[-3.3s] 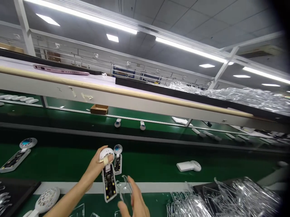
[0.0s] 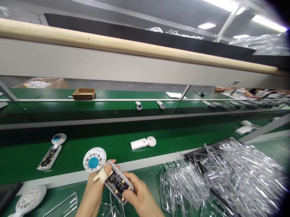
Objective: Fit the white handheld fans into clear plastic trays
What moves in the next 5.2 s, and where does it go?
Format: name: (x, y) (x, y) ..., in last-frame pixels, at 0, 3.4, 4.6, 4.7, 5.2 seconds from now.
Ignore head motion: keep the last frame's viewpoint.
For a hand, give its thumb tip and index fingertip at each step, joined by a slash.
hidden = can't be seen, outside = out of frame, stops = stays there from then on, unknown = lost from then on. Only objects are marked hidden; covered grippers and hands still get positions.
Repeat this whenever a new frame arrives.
white handheld fan with blue hub: (108, 174) outside stops
white handheld fan with blue hub: (144, 143) (100, 185) (30, 172) stops
white handheld fan with blue hub: (27, 202) (27, 202) (23, 208) (23, 207) outside
clear plastic tray: (119, 182) outside stops
clear plastic tray: hidden hidden outside outside (113, 213)
left hand: (110, 163)/(113, 161) (117, 165)/(115, 157) (40, 197)/(35, 184) (38, 195)/(34, 183) (47, 193)/(71, 173)
right hand: (123, 191)/(118, 179) (137, 159)/(129, 170) outside outside (115, 212)/(119, 197)

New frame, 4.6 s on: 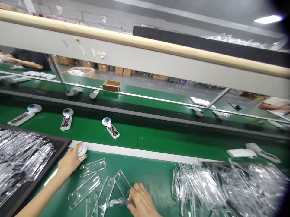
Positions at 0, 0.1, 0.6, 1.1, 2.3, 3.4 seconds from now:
white handheld fan with blue hub: (76, 156) (77, 155) (113, 166) (130, 156) (136, 153) (61, 127)
clear plastic tray: (121, 203) (128, 194) (143, 178) (129, 168) (145, 157) (63, 131)
bunch of clear plastic trays: (90, 184) (90, 184) (90, 184) (90, 184) (90, 184) (82, 183)
left hand: (86, 153)/(81, 144) (85, 151)/(81, 143) (104, 146)/(112, 142) (118, 147)/(124, 137) unknown
right hand: (134, 205)/(130, 200) (136, 206)/(133, 199) (139, 180)/(142, 171) (122, 169)/(132, 152) (153, 149)/(144, 157) (126, 213)/(121, 211)

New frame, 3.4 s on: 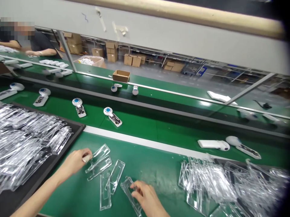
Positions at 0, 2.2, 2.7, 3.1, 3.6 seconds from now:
bunch of clear plastic trays: (98, 162) (102, 208) (95, 206) (88, 205) (98, 180)
small stack of clear plastic trays: (131, 194) (127, 189) (129, 183) (112, 181) (128, 181)
left hand: (89, 155)/(89, 159) (96, 201)/(100, 200) unknown
right hand: (136, 192)/(130, 190) (130, 208)/(130, 180) (136, 197)/(133, 179) (119, 186)/(111, 169) (127, 192)/(123, 171)

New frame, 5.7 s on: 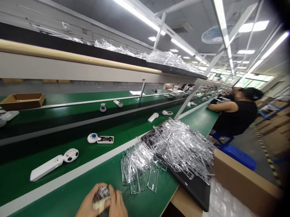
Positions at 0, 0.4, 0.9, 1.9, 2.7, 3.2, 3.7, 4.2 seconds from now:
soccer-pattern handheld fan: (54, 164) (54, 164) (13, 173) hidden outside outside outside outside
white handheld fan with blue hub: (100, 139) (100, 139) (100, 139) (100, 139) (100, 139) (100, 139) (11, 168) (46, 180)
bunch of clear plastic trays: (102, 198) (112, 174) (110, 175) stops
clear plastic tray: hidden hidden hidden outside (20, 216) outside outside outside
clear plastic tray: hidden hidden hidden hidden hidden hidden (73, 175) (48, 190)
left hand: (110, 191)/(108, 181) (102, 160)/(98, 152) (53, 164)/(51, 154) outside/(25, 185) (34, 192)/(37, 189) outside (18, 154)/(10, 154) (35, 165)/(39, 160)
right hand: (108, 210)/(112, 180) (115, 179)/(116, 166) (115, 171)/(118, 163) outside/(37, 191) (69, 178)/(65, 190) unknown

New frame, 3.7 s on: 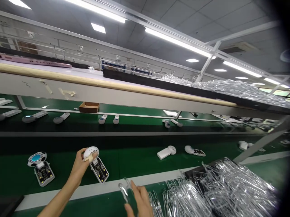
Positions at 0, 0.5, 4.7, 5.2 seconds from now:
white handheld fan with blue hub: (96, 164) (111, 181) hidden hidden
white handheld fan with blue hub: (166, 152) (166, 152) (140, 205) (112, 155)
clear plastic tray: (126, 191) (116, 199) hidden hidden
left hand: (96, 152)/(88, 148) (118, 171)/(111, 164) (146, 198)/(138, 192) (117, 149)/(105, 144)
right hand: (127, 203)/(126, 179) (117, 209)/(119, 184) (155, 188)/(148, 204) outside/(152, 199)

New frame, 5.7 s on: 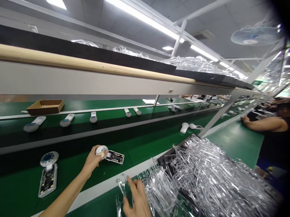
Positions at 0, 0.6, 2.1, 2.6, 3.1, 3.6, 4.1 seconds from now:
white handheld fan with blue hub: (110, 155) (79, 213) hidden hidden hidden hidden hidden
clear plastic tray: (123, 184) (102, 196) hidden hidden hidden hidden hidden
left hand: (106, 150)/(101, 148) (94, 164)/(90, 162) unknown
right hand: (128, 201)/(126, 178) (107, 204)/(106, 178) outside unknown

